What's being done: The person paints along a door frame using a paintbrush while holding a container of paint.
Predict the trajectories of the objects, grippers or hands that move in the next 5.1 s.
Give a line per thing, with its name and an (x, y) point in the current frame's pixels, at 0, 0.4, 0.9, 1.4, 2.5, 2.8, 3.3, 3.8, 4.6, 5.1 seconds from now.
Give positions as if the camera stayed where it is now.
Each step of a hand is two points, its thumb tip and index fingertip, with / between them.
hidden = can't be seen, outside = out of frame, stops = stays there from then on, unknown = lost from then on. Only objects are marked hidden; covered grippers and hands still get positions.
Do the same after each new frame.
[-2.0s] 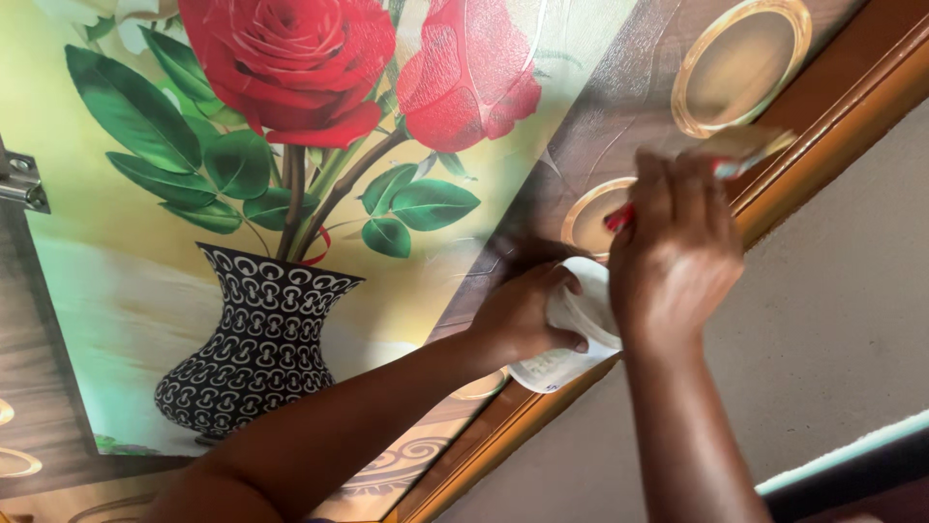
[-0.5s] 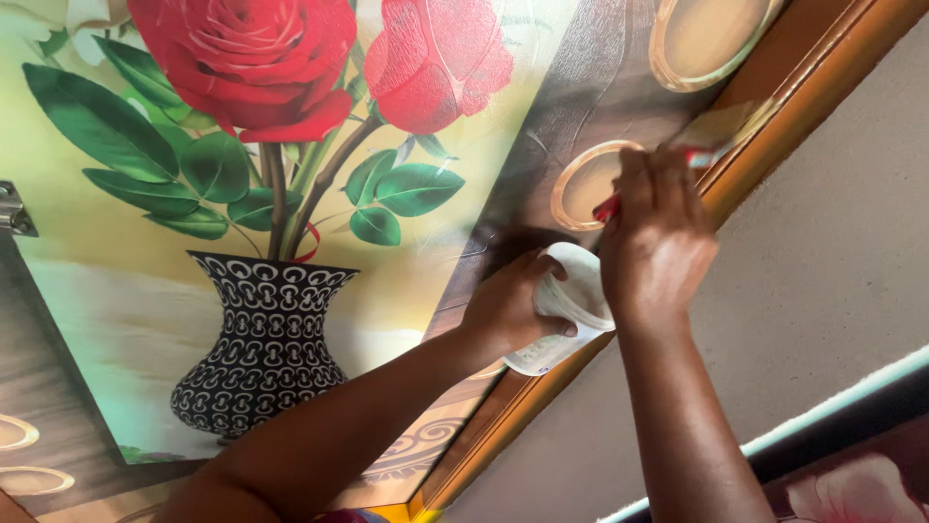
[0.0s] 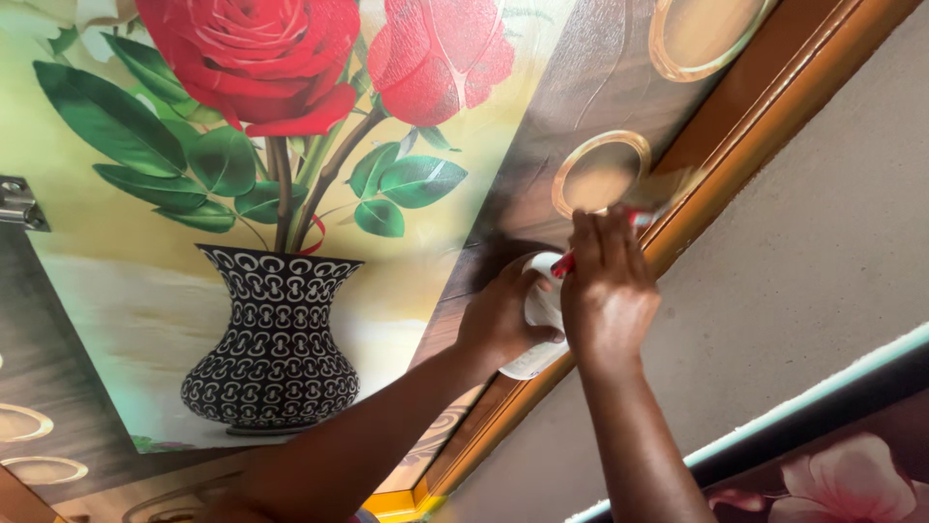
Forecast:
red-handled paintbrush: (636, 219) (593, 257) (579, 284) (551, 318) (541, 333) (541, 353) (541, 347) (534, 328) (507, 343) (500, 349)
white plastic paint container: (539, 315) (518, 331) (508, 340) (508, 336) (513, 334) (507, 345) (497, 347) (489, 357) (477, 367) (474, 367)
left hand: (560, 341)/(545, 283) (545, 347)/(527, 303) (529, 354)/(516, 318) (508, 352)/(502, 311) (507, 349)/(505, 329) (507, 366)/(502, 336) (505, 370)/(493, 336) (496, 383)/(488, 342) (484, 392)/(480, 358) (479, 390)/(473, 359)
right hand: (585, 244)/(583, 214) (548, 294)/(547, 257) (532, 309)/(534, 279) (516, 346)/(511, 315) (513, 382)/(508, 341) (518, 391)/(511, 357) (515, 384)/(510, 352) (504, 363)/(507, 335) (483, 375)/(483, 350) (475, 387)/(475, 357)

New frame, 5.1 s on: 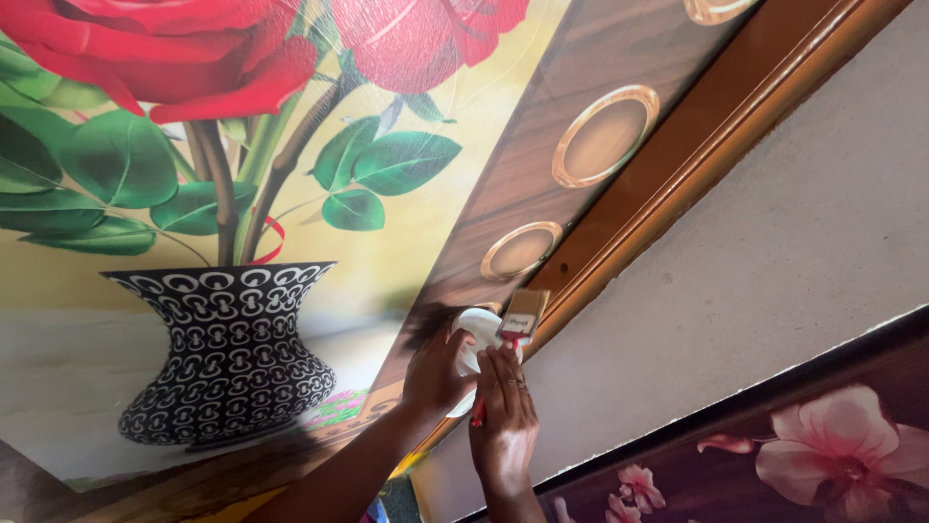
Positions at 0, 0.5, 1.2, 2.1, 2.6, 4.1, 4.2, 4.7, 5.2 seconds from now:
red-handled paintbrush: (511, 341) (511, 353) (500, 372) (487, 363) (480, 373) (468, 373) (469, 369) (472, 379) (481, 387)
white plastic paint container: (470, 353) (469, 359) (462, 371) (456, 369) (443, 378) (437, 385) (438, 386) (438, 391) (442, 395)
left hand: (479, 376)/(469, 344) (477, 387)/(467, 349) (467, 397)/(460, 360) (459, 398)/(451, 362) (450, 409)/(438, 371) (443, 403)/(437, 379) (445, 407)/(436, 381) (445, 413)/(435, 384) (448, 420)/(436, 387)
right hand: (487, 386)/(485, 356) (486, 393)/(486, 365) (472, 398)/(477, 375) (468, 391)/(470, 376) (463, 409)/(461, 387) (452, 413)/(445, 394) (454, 410)/(448, 391) (461, 418)/(452, 395) (466, 427)/(463, 404)

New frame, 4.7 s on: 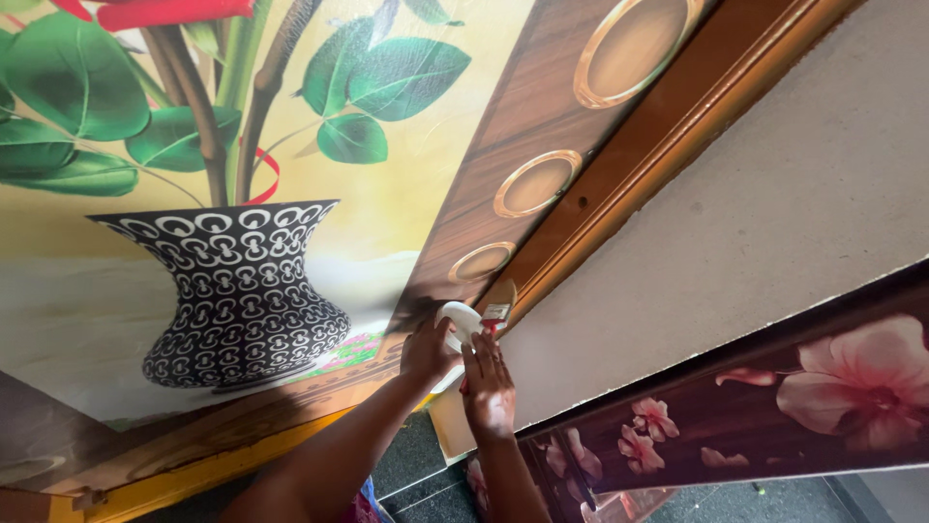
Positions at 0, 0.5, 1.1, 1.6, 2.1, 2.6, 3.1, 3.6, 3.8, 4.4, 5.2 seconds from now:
red-handled paintbrush: (489, 325) (499, 334) (497, 344) (492, 347) (487, 342) (481, 335) (471, 339) (472, 343) (468, 350) (471, 351) (486, 366)
white plastic paint container: (454, 337) (459, 340) (460, 340) (459, 340) (452, 347) (443, 353) (438, 352) (439, 354) (441, 352) (447, 361) (452, 369)
left hand: (462, 359)/(451, 330) (465, 365)/(453, 333) (465, 366)/(454, 335) (461, 369)/(451, 337) (457, 377)/(446, 347) (449, 380)/(437, 350) (442, 379)/(431, 350) (442, 381)/(432, 351) (446, 378)/(436, 350) (452, 386)/(442, 363) (458, 394)/(444, 367)
right hand: (478, 364)/(468, 343) (483, 374)/(480, 352) (484, 382)/(477, 359) (477, 375)/(476, 359) (473, 375)/(472, 356) (467, 366)/(462, 350) (461, 377)/(454, 355) (464, 381)/(458, 359) (460, 389)/(454, 367) (465, 383)/(460, 369) (474, 393)/(472, 377)

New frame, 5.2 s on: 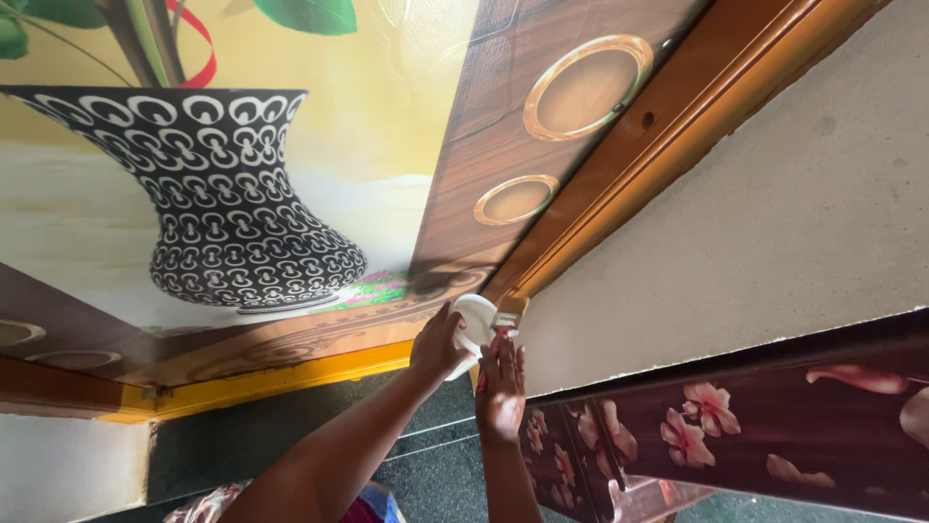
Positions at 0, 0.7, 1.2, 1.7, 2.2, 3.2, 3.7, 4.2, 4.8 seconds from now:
red-handled paintbrush: (504, 333) (519, 327) (520, 329) (544, 326) (548, 332) (542, 333) (528, 324) (523, 318) (510, 313)
white plastic paint container: (469, 330) (476, 338) (485, 336) (491, 335) (492, 327) (487, 331) (483, 331) (481, 329) (474, 327)
left hand: (473, 358)/(460, 326) (477, 368)/(466, 337) (485, 365)/(474, 332) (489, 361)/(479, 331) (492, 351)/(481, 322) (485, 357)/(476, 328) (485, 354)/(472, 329) (483, 353)/(470, 329) (475, 353)/(463, 327)
right hand: (485, 362)/(485, 343) (501, 363)/(506, 348) (505, 364)/(511, 346) (529, 361)/(538, 343) (535, 362)/(541, 348) (534, 360)/(541, 346) (517, 360)/(522, 344) (510, 357)/(511, 341) (494, 336)/(499, 323)

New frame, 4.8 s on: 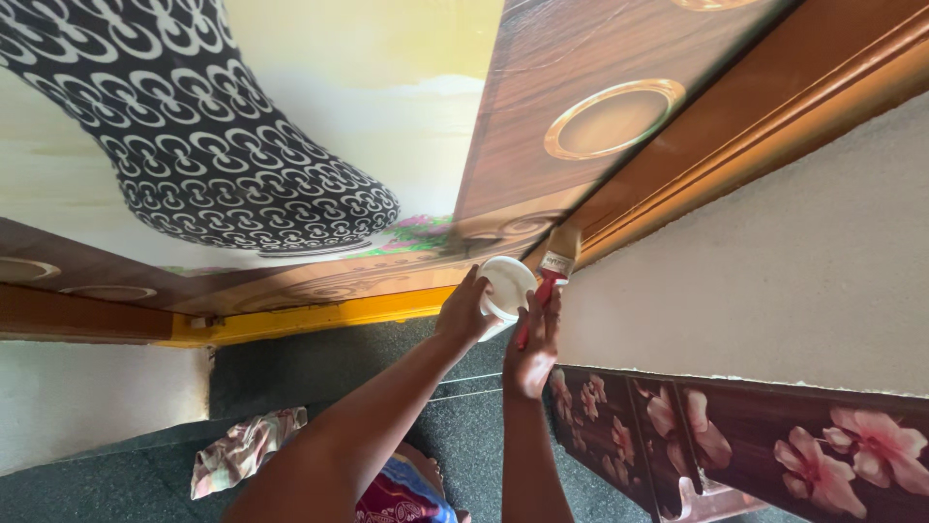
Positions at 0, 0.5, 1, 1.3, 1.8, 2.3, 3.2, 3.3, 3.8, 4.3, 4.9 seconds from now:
red-handled paintbrush: (549, 282) (542, 287) (541, 300) (558, 297) (543, 302) (561, 314) (632, 392) (674, 407) hidden hidden hidden
white plastic paint container: (502, 292) (504, 297) (506, 297) (511, 299) (510, 302) (514, 305) (547, 340) (591, 350) (865, 287) hidden hidden
left hand: (502, 323)/(488, 290) (503, 329)/(492, 294) (505, 330)/(494, 296) (507, 329)/(495, 297) (509, 333)/(499, 301) (506, 336)/(498, 303) (543, 403)/(509, 351) (575, 427)/(541, 350) (770, 430)/(758, 273) unknown
right hand: (525, 309)/(533, 293) (521, 314)/(526, 296) (523, 323)/(526, 309) (531, 334)/(539, 317) (523, 331)/(530, 314) (546, 330)/(553, 315) (593, 466)/(640, 437) (615, 505)/(678, 482) unknown

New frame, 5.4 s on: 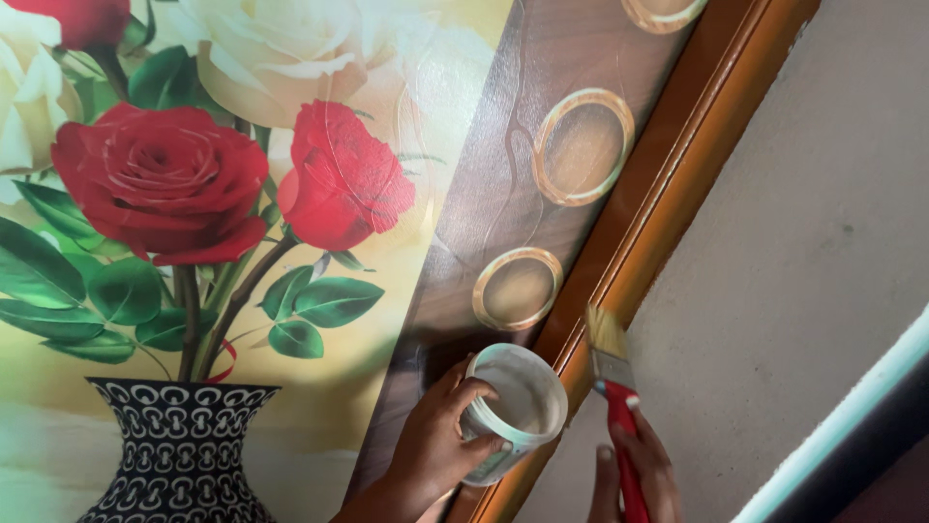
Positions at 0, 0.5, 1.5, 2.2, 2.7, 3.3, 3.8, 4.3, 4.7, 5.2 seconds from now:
red-handled paintbrush: (620, 400) (626, 394) (604, 315) (594, 326) (570, 358) (571, 359) (540, 384) (492, 388) (461, 418) (427, 407)
white plastic paint container: (509, 408) (507, 417) (478, 384) (482, 397) (489, 400) (474, 404) (439, 444) (397, 446) (374, 455) (324, 464)
left hand: (499, 447)/(491, 400) (499, 448)/(492, 402) (480, 411)/(455, 359) (488, 422)/(467, 367) (493, 426)/(469, 370) (482, 429)/(451, 374) (444, 477)/(417, 419) (402, 490)/(373, 432) (384, 505)/(355, 447) (339, 517)/(297, 458)
right hand: (608, 451)/(620, 437) (609, 446)/(622, 433) (604, 373)/(618, 344) (601, 361)/(616, 338) (578, 397)/(585, 376) (579, 399)/(588, 377) (545, 429)/(549, 398) (491, 446)/(500, 420) (461, 473)/(470, 444) (425, 471)/(440, 433)

